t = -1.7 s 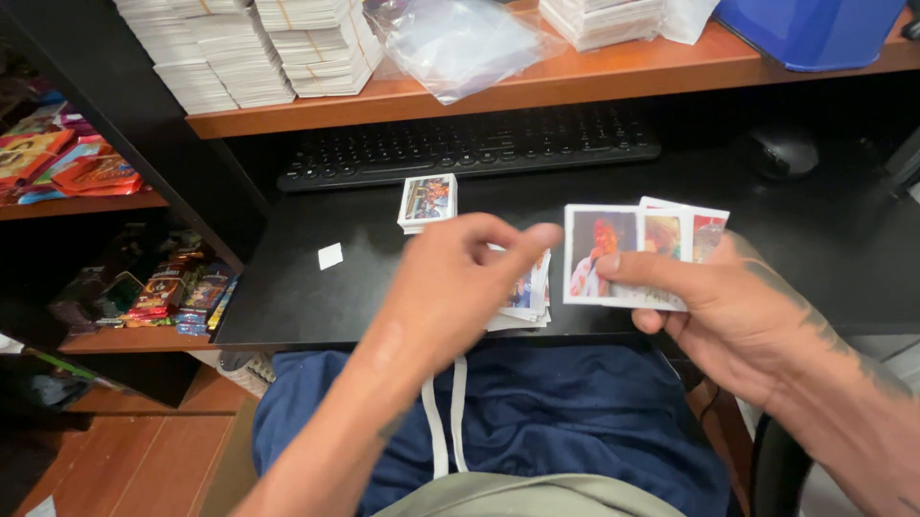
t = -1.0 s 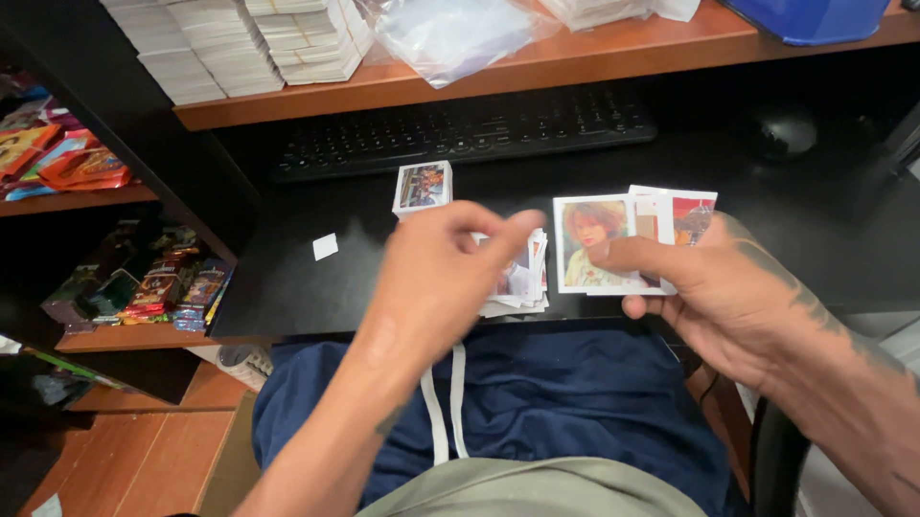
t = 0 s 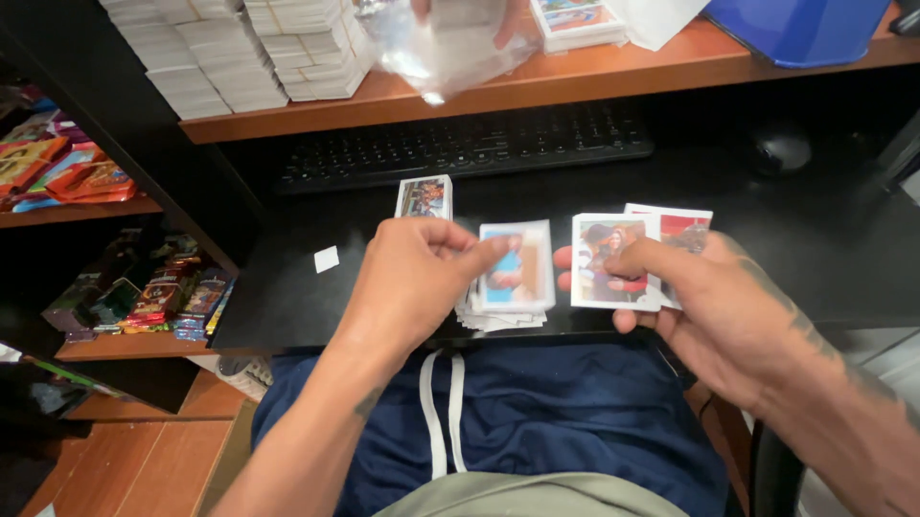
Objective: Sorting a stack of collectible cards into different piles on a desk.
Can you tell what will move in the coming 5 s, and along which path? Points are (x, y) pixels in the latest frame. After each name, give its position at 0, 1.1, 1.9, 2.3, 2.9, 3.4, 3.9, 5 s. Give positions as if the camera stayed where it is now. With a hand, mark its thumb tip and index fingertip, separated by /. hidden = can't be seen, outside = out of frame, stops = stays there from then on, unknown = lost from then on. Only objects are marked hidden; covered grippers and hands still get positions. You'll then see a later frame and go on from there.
fanned bunch of collectible cards: (637, 258) (638, 262) (641, 259) (631, 258) (653, 249) (646, 252) (633, 264) (640, 255)
blue and orange picture card: hidden (626, 262) (545, 250) hidden hidden hidden hidden hidden
yellow-green group picture card: hidden hidden (619, 261) (594, 262) (514, 281) (522, 278) hidden hidden
card with red and white figure: hidden hidden hidden hidden (615, 251) (493, 269) hidden hidden
multicolored picture card: hidden hidden hidden hidden hidden (614, 254) (554, 261) hidden
dark purple picture card: hidden hidden hidden hidden hidden hidden (615, 270) (504, 280)
left hand: (514, 247)/(483, 277) (557, 240)/(531, 277) (534, 233)/(518, 268) (531, 237)/(507, 267) (513, 252)/(473, 279) (481, 248)/(457, 272) (535, 241)/(516, 278) (499, 250)/(469, 273)
right hand: (599, 262)/(609, 257) (568, 279)/(578, 259) (590, 265)/(582, 240) (581, 271)/(592, 241) (603, 255)/(609, 232) (606, 264)/(605, 246) (578, 273)/(577, 250) (597, 261)/(608, 244)

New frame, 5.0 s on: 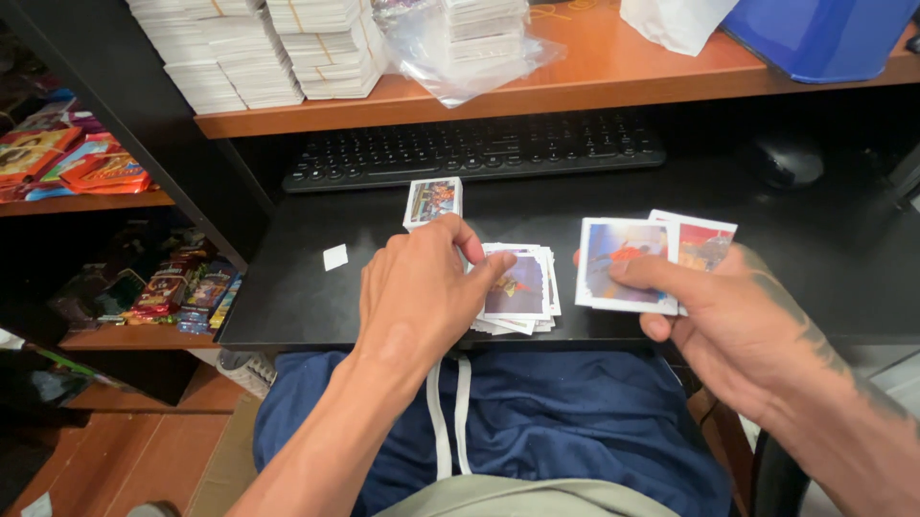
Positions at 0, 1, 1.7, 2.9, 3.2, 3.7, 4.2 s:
fanned bunch of collectible cards: (651, 263) (648, 269) (648, 268) (661, 265) (659, 261) (662, 271) (609, 272)
blue picture card: (625, 263) (584, 275) hidden hidden hidden hidden hidden
card with dark-haired portrait: hidden (640, 270) (594, 272) hidden hidden hidden hidden
bright violet picture card: hidden hidden (646, 265) (588, 270) (508, 281) (507, 289) hidden
brown and yellow picture card: hidden hidden hidden (645, 268) (626, 264) (552, 258) hidden
left hand: (509, 253)/(478, 276) (568, 245)/(536, 286) (564, 238)/(538, 284) (565, 235)/(544, 275) (494, 258)/(472, 271) (545, 233)/(512, 273) (565, 241)/(530, 281)
right hand: (608, 268)/(618, 250) (576, 280)/(609, 263) (583, 275)/(605, 260) (590, 269)/(612, 258) (609, 257)/(598, 252) (615, 260)/(583, 250) (582, 273)/(578, 249)

